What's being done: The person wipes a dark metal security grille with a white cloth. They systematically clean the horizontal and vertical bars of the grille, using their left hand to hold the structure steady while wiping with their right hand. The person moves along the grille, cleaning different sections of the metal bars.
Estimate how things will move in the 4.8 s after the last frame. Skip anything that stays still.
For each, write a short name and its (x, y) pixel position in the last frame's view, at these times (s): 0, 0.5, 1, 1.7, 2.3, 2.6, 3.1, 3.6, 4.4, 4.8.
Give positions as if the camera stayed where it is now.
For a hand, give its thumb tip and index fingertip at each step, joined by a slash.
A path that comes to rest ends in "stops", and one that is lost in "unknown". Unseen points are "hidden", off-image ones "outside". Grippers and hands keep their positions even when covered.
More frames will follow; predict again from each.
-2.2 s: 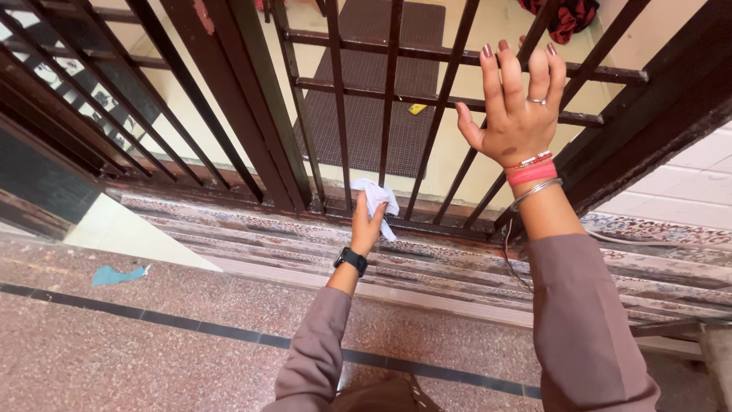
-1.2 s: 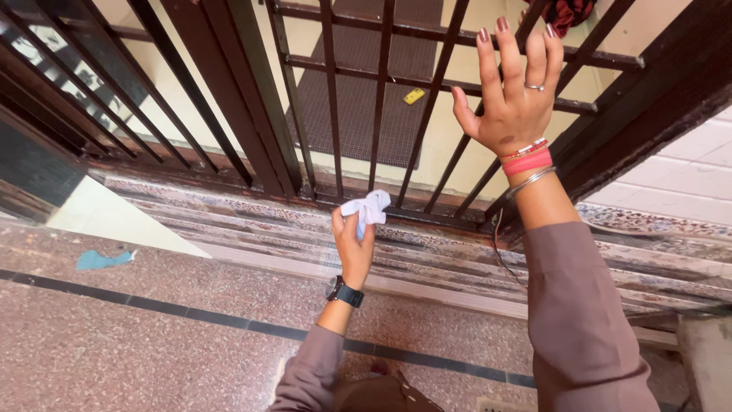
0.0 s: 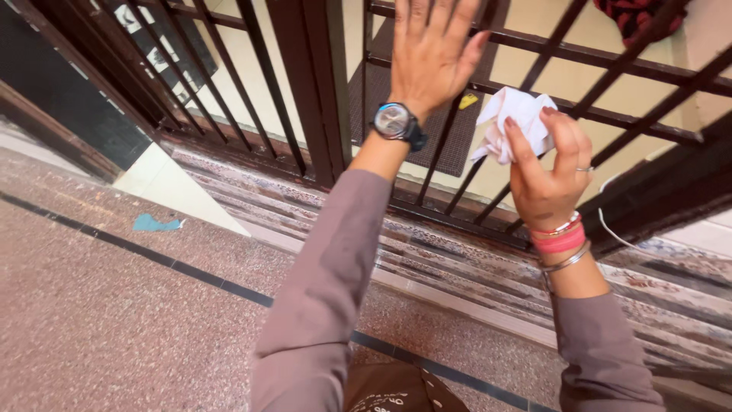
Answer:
white cloth: (514, 121) (491, 109) (484, 131) (477, 156) (477, 176) (516, 110) (474, 161) (459, 184) (485, 184) (535, 147)
right hand: (524, 148)/(511, 125) (485, 144)/(486, 117) (478, 154)/(468, 135) (469, 178)/(452, 154) (470, 196)/(457, 172) (498, 140)/(487, 114) (461, 184)/(450, 163) (451, 203)/(432, 187) (489, 201)/(498, 184) (527, 163)/(560, 147)

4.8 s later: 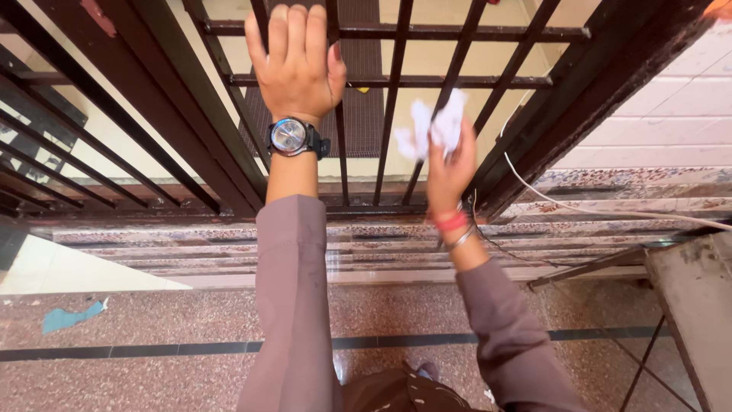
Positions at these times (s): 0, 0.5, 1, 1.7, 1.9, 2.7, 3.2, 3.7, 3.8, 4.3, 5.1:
white cloth: (435, 126) (411, 180) (398, 189) (456, 164) (431, 193) (442, 179) (437, 176) (474, 116) (473, 116) (449, 155) (431, 192)
right hand: (433, 142)/(455, 119) (415, 176)/(427, 163) (396, 187)/(417, 163) (454, 174)/(471, 156) (429, 192)/(449, 178) (437, 169)/(446, 154) (442, 180)/(465, 165) (471, 125)/(485, 111) (469, 127)/(481, 112) (448, 158)/(456, 139) (436, 199)/(450, 185)

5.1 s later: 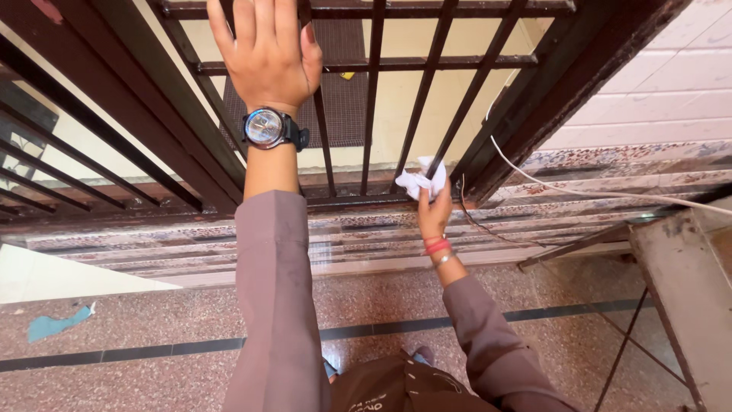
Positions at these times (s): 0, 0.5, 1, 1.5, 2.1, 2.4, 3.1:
white cloth: (422, 180) (392, 180) (418, 109) (389, 176) (389, 164) (392, 161) (397, 160)
right hand: (427, 187)/(440, 172) (399, 185)/(406, 166) (413, 116)/(421, 96) (390, 175)/(399, 159) (392, 165)/(396, 153) (394, 158)/(399, 145) (404, 175)/(419, 149)

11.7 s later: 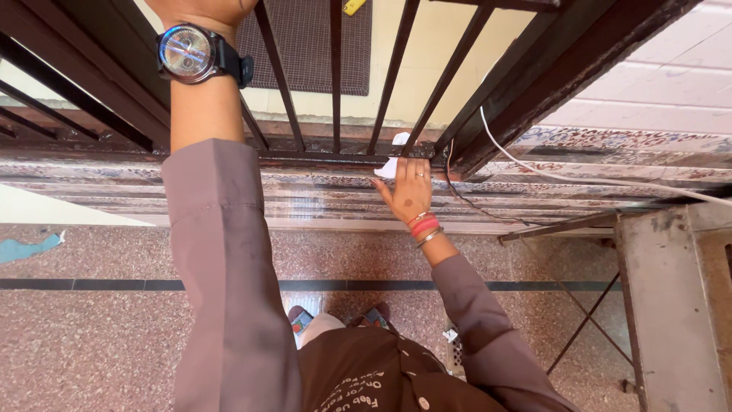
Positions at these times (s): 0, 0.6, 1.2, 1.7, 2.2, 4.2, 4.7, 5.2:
white cloth: (392, 161) (369, 160) (359, 152) (370, 137) (372, 139) (375, 146) (353, 153) (369, 146)
right hand: (374, 180)/(403, 157) (354, 179)/(374, 156) (345, 165)/(361, 141) (353, 152)/(366, 127) (355, 159)/(369, 154) (347, 176)/(377, 155) (335, 175)/(366, 153) (351, 158)/(372, 157)

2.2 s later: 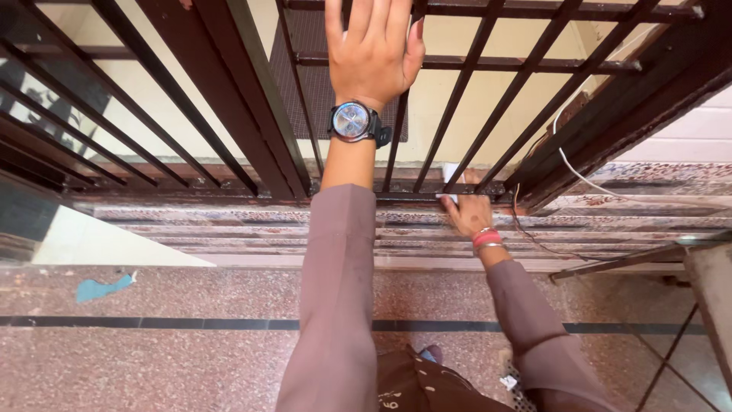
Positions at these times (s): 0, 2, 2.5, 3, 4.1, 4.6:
white cloth: (452, 183) (455, 189) (435, 195) (451, 190) stops
right hand: (438, 202)/(447, 197) (429, 217)/(454, 197) (421, 216)/(445, 196) (435, 200)/(451, 199) (436, 204)/(456, 178) (437, 206)/(456, 180)

